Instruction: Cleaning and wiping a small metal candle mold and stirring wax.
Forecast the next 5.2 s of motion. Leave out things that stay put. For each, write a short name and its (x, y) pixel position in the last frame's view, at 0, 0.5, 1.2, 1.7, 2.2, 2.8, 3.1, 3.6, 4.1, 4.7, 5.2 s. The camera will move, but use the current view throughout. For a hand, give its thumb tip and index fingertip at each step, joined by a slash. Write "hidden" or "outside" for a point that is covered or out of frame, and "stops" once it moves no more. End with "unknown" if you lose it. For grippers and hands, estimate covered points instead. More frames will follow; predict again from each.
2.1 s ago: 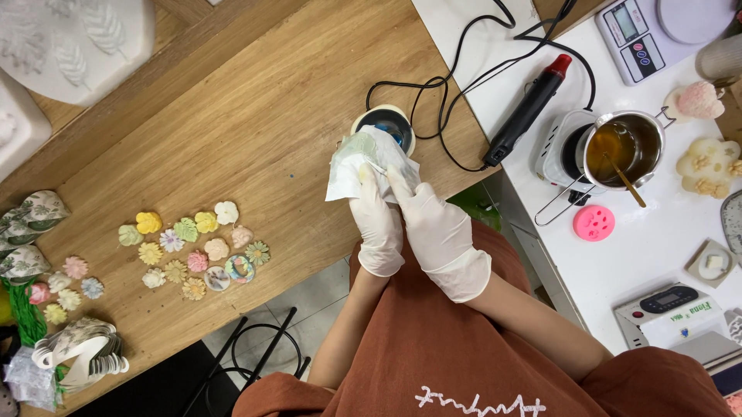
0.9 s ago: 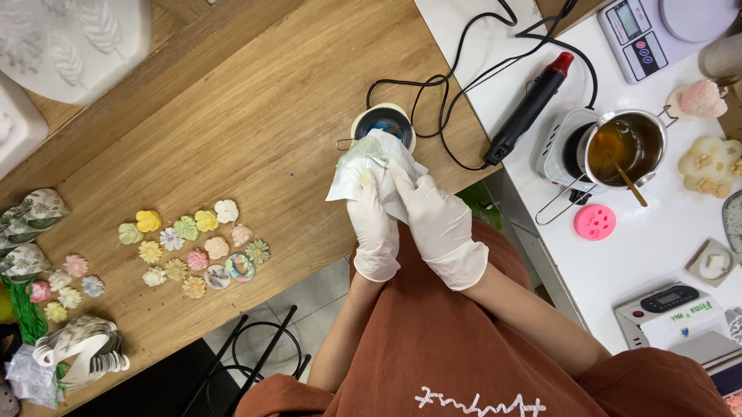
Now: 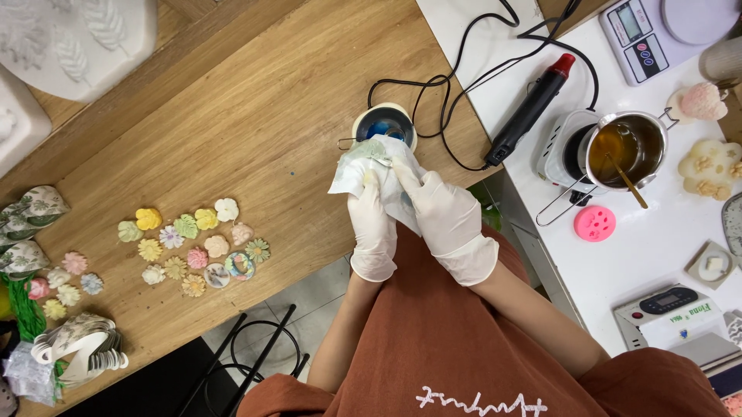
left hand: (365, 171)/(369, 157) (366, 171)/(371, 156) (366, 169)/(373, 158) (363, 173)/(366, 159) (361, 174)/(366, 159) (356, 171)/(363, 154) (356, 164)/(362, 150) (349, 166)/(354, 152) (351, 167)/(359, 153) stops
right hand: (420, 192)/(398, 156) (412, 188)/(399, 161) (411, 187)/(401, 162) (413, 195)/(397, 157) (409, 190)/(396, 159) (411, 183)/(398, 152) (408, 187)/(395, 155) (407, 185)/(395, 159) (408, 186)/(396, 157) (407, 186)/(397, 160) (411, 180)/(401, 151)

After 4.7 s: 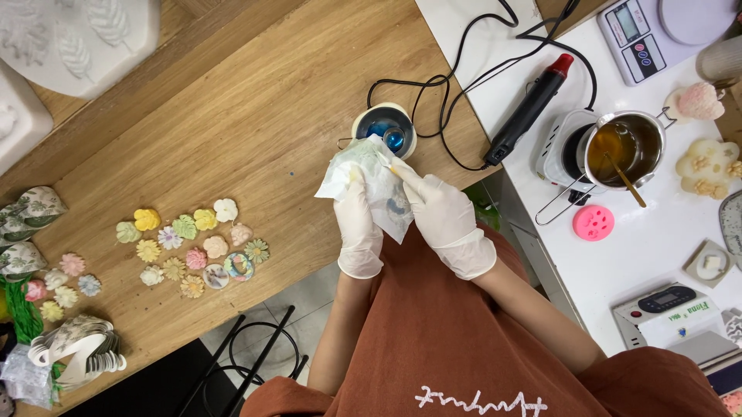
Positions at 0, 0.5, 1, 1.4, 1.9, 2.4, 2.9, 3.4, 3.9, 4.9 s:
right hand: (405, 186)/(395, 161) (409, 181)/(398, 152) (411, 182)/(399, 153) (413, 184)/(396, 155) (411, 183)/(398, 154) (410, 187)/(390, 153) (409, 180)/(395, 150) (421, 178)/(384, 142) (410, 182)/(396, 155) (409, 176)/(387, 156)

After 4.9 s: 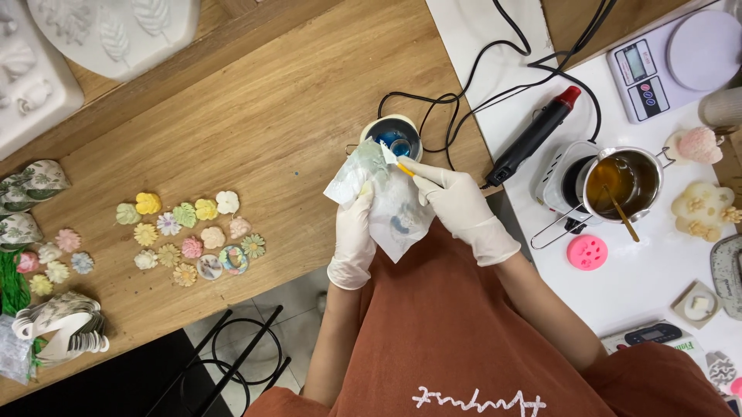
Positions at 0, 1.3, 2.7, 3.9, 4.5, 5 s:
small gold-handled spoon: (402, 168) (394, 164) (398, 168) (395, 174) (388, 185) (386, 185)
right hand: (418, 187)/(398, 165) (412, 185)/(400, 157) (413, 186)/(402, 161) (414, 196)/(398, 168) (409, 204)/(392, 176) (408, 206)/(389, 180)

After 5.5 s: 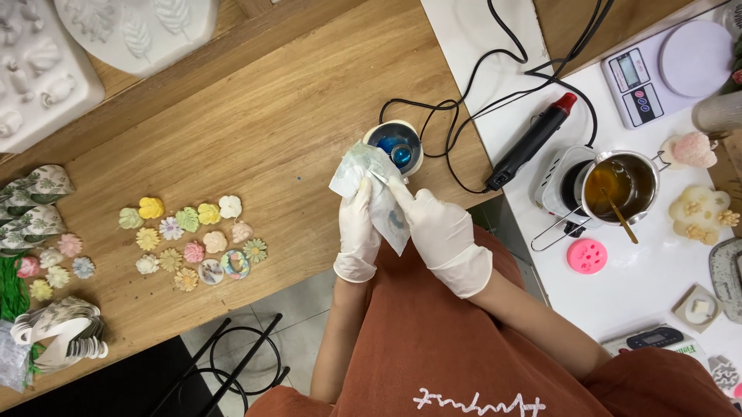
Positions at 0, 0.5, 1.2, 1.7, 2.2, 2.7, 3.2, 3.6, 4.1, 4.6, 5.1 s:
stained white tissue: (373, 189) (373, 187) (375, 185) (373, 186) (380, 190) (385, 189) (387, 194) (383, 202) (380, 207) (381, 201) (385, 207)
small gold-handled spoon: (388, 184) (385, 184) (394, 171) (390, 176) (405, 164) (404, 166) (394, 161) (398, 169) (388, 172) (385, 166) (393, 166)
left hand: (362, 179)/(366, 163) (362, 179)/(370, 166) (363, 176)/(368, 160) (364, 178)/(371, 165) (348, 166)/(367, 158) (363, 167)/(374, 156) (372, 168)/(381, 156) (362, 177)/(374, 168) (362, 181)/(373, 174) (368, 181)/(378, 171) (369, 179)/(381, 171)
right hand: (410, 206)/(393, 178) (399, 202)/(387, 178) (411, 194)/(399, 163) (413, 193)/(399, 166) (420, 183)/(409, 156) (416, 189)/(406, 160) (419, 191)/(399, 155) (412, 187)/(402, 164) (405, 190)/(393, 165) (410, 196)/(394, 162) (407, 190)/(398, 163)

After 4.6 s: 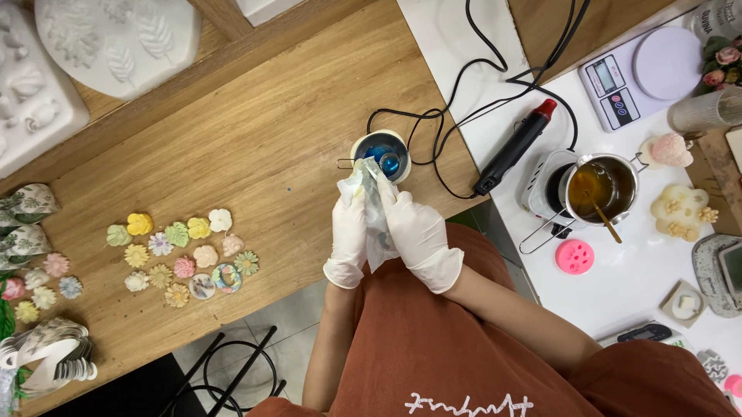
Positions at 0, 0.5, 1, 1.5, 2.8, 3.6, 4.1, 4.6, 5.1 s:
small gold-handled spoon: (374, 175) (383, 175) (385, 175) (393, 179) (396, 187) (393, 185) (397, 183) (404, 176) (398, 177)
right hand: (400, 204)/(383, 170) (397, 198)/(387, 172) (402, 198)/(388, 172) (401, 187)/(390, 169) (403, 194)/(396, 178) (401, 194)/(393, 178) (403, 191)/(396, 178) (413, 188)/(407, 169) (405, 191)/(398, 173)

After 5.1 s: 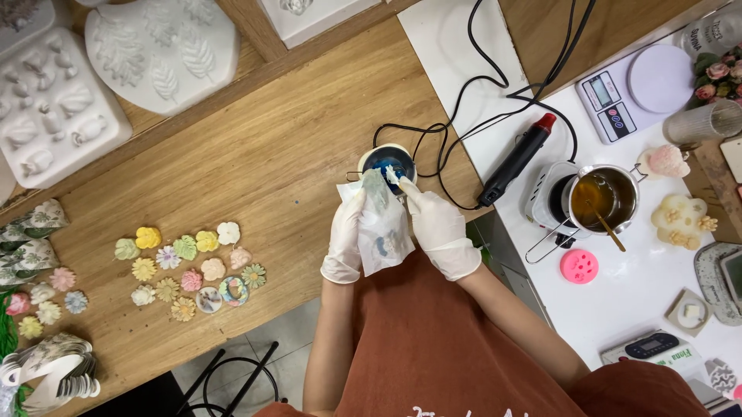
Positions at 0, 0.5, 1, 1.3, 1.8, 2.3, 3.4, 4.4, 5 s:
small gold-handled spoon: (400, 185) (398, 187) (390, 186) (385, 184) (389, 184) (381, 186) (381, 192) stops
left hand: (360, 190)/(377, 186) (361, 188)/(376, 181) (365, 185)/(376, 176) (369, 184)/(379, 169) (362, 187)/(375, 179) (360, 180)/(376, 173) (357, 187)/(371, 177) (356, 183)/(369, 170) (364, 184)/(372, 182)
right hand: (407, 199)/(400, 181) (411, 202)/(403, 180) (402, 205)/(393, 184) (401, 205)/(388, 178) (400, 198)/(392, 180) (396, 203)/(385, 180) (392, 207)/(383, 189) (401, 202)/(392, 184) (398, 203)/(390, 185)

